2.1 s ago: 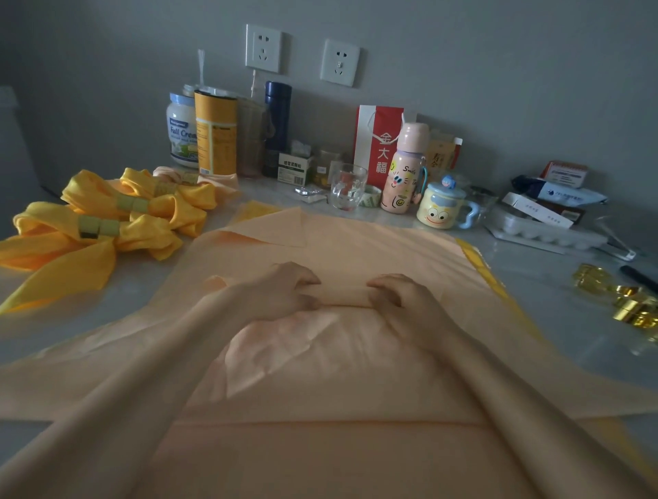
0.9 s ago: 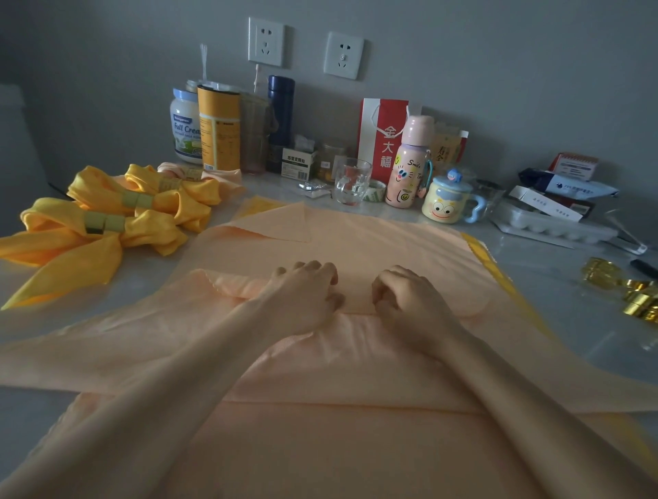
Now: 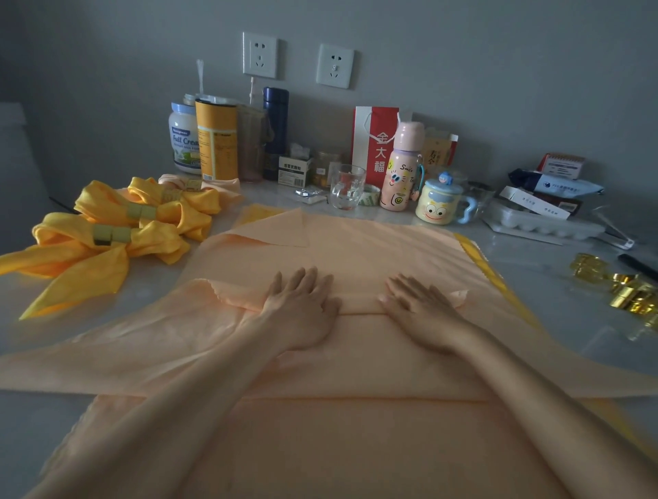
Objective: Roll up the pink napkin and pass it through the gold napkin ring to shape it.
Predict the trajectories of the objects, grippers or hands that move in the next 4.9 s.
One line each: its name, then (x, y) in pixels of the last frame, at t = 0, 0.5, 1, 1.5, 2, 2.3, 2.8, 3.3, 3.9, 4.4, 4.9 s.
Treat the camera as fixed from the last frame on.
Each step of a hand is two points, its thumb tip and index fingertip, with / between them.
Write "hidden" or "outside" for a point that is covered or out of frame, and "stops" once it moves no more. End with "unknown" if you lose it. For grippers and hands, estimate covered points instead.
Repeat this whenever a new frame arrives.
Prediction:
pink napkin: (350, 345) (353, 349) (357, 349) (358, 354) (349, 359) (350, 349) (331, 348) (331, 337) (335, 339) (323, 337) (337, 335)
left hand: (337, 294)/(330, 267) (323, 291)/(336, 280) (345, 288)/(332, 291) (340, 316)/(337, 293) (341, 312)/(340, 281) (331, 313)/(337, 294) (275, 322)/(279, 307) (267, 295)/(277, 287) (311, 303)/(286, 309) (305, 306)/(316, 275) (310, 305)/(322, 292)
right hand: (380, 296)/(384, 275) (387, 305)/(375, 293) (395, 316)/(388, 308) (375, 307)/(397, 328) (347, 317)/(347, 290) (384, 306)/(388, 284) (399, 325)/(384, 309) (395, 310)/(387, 303) (377, 307)/(395, 332) (325, 330)/(323, 292) (369, 315)/(361, 297)

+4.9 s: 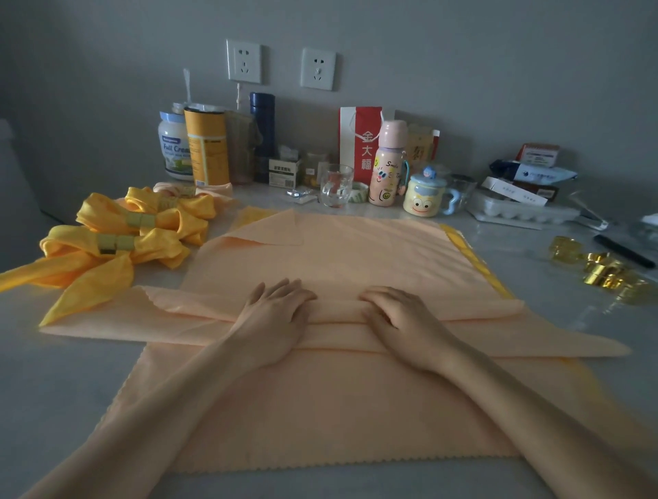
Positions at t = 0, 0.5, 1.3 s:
pink napkin: (335, 324) (349, 324) (358, 339)
left hand: (309, 298)/(319, 285) (314, 300)/(318, 293) (346, 305)/(318, 324)
right hand: (363, 304)/(355, 288) (385, 309)/(376, 298) (381, 302)/(385, 312)

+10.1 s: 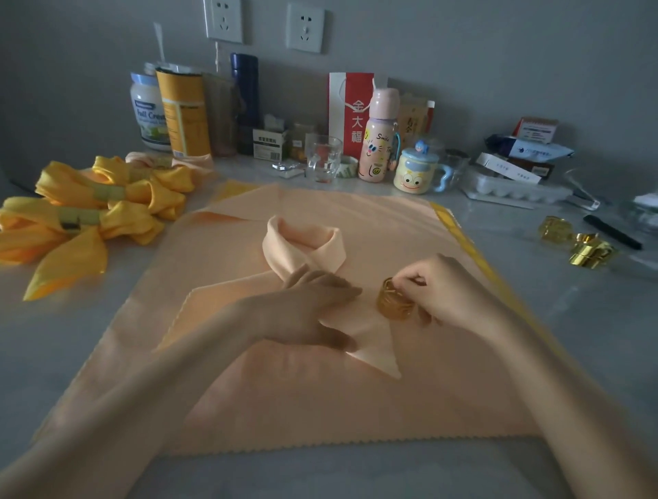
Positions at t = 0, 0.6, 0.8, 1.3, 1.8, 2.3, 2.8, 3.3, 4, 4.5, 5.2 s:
pink napkin: (298, 280) (292, 282) (290, 283) (290, 281) (304, 281) (301, 277) (305, 272) (306, 284) (334, 301) (350, 294) (311, 282)
gold napkin ring: (395, 299) (384, 281) (367, 298) (360, 289) (337, 268) (325, 269) (326, 270) (331, 270) (326, 286) (330, 278) (299, 272)
left hand: (356, 338)/(367, 277) (349, 298)/(352, 295) (346, 297)/(353, 283) (367, 309)/(363, 270) (321, 276)/(336, 240) (322, 284)/(328, 238) (340, 236)/(330, 223) (320, 263)/(315, 266) (325, 301)/(345, 272) (328, 295)/(344, 248) (280, 273)/(246, 243)
right hand: (400, 277)/(396, 294) (391, 286)/(375, 272) (378, 302)/(354, 292) (368, 290)/(365, 294) (374, 323)/(363, 318) (331, 273)/(319, 278) (341, 269)/(333, 263) (338, 270)/(329, 259) (325, 280)/(322, 288) (337, 275)/(330, 268) (349, 256)/(344, 270)

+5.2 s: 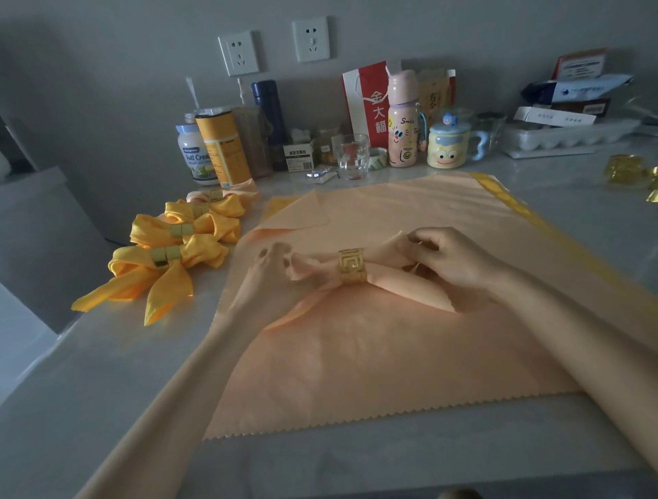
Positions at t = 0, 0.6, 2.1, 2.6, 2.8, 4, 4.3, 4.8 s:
pink napkin: (365, 273) (370, 272) (350, 256) (356, 257) (347, 268) (332, 268) (332, 269) (338, 268)
gold napkin ring: (352, 265) (359, 264) (355, 242) (366, 236) (347, 255) (333, 258) (331, 254) (336, 250)
left hand: (336, 269)/(299, 249) (326, 261)/(310, 249) (369, 274)/(368, 268) (338, 226)/(363, 250) (347, 234)/(367, 255) (336, 247)/(355, 259) (340, 250)/(360, 266) (354, 258)/(366, 282)
right hand: (395, 241)/(394, 256) (380, 252)/(381, 249) (382, 249)/(388, 235) (401, 246)/(374, 232) (385, 264)/(379, 265) (352, 272)/(342, 289) (333, 281)/(317, 289) (331, 310)/(317, 299)

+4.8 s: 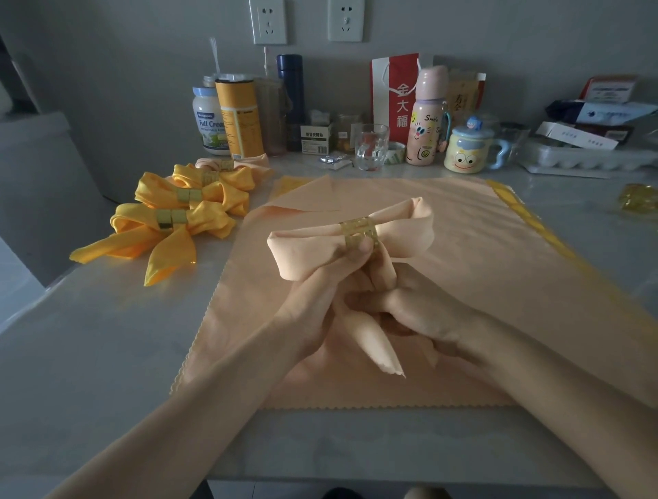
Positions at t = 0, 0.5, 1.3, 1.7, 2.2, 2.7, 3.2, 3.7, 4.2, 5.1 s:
pink napkin: (357, 252) (352, 256) (350, 259) (216, 256) (133, 246) (156, 242) (155, 247) (146, 260) (133, 264) (133, 264)
gold napkin ring: (360, 234) (355, 237) (351, 248) (207, 250) (119, 234) (139, 241) (141, 246) (141, 256) stops
pink napkin: (437, 278) (437, 278) (437, 278) (437, 278) (437, 278) (437, 278) (437, 278) (437, 278) (437, 278) (369, 261)
left hand: (377, 244)/(385, 270) (372, 252)/(384, 263) (358, 248)/(347, 241) (211, 239)/(208, 265) (95, 230)/(102, 260) (117, 249)/(111, 257) (117, 265)/(109, 252) (81, 305)/(81, 281) (258, 348)/(265, 304) (411, 278)/(400, 296)
right hand: (342, 295)/(329, 282) (338, 299)/(331, 301) (364, 268)/(364, 262) (218, 236)/(225, 255) (134, 228)/(143, 251) (154, 223)/(182, 245) (154, 242)/(198, 259) (169, 302)/(163, 307) (314, 307)/(295, 319) (605, 239)/(568, 242)

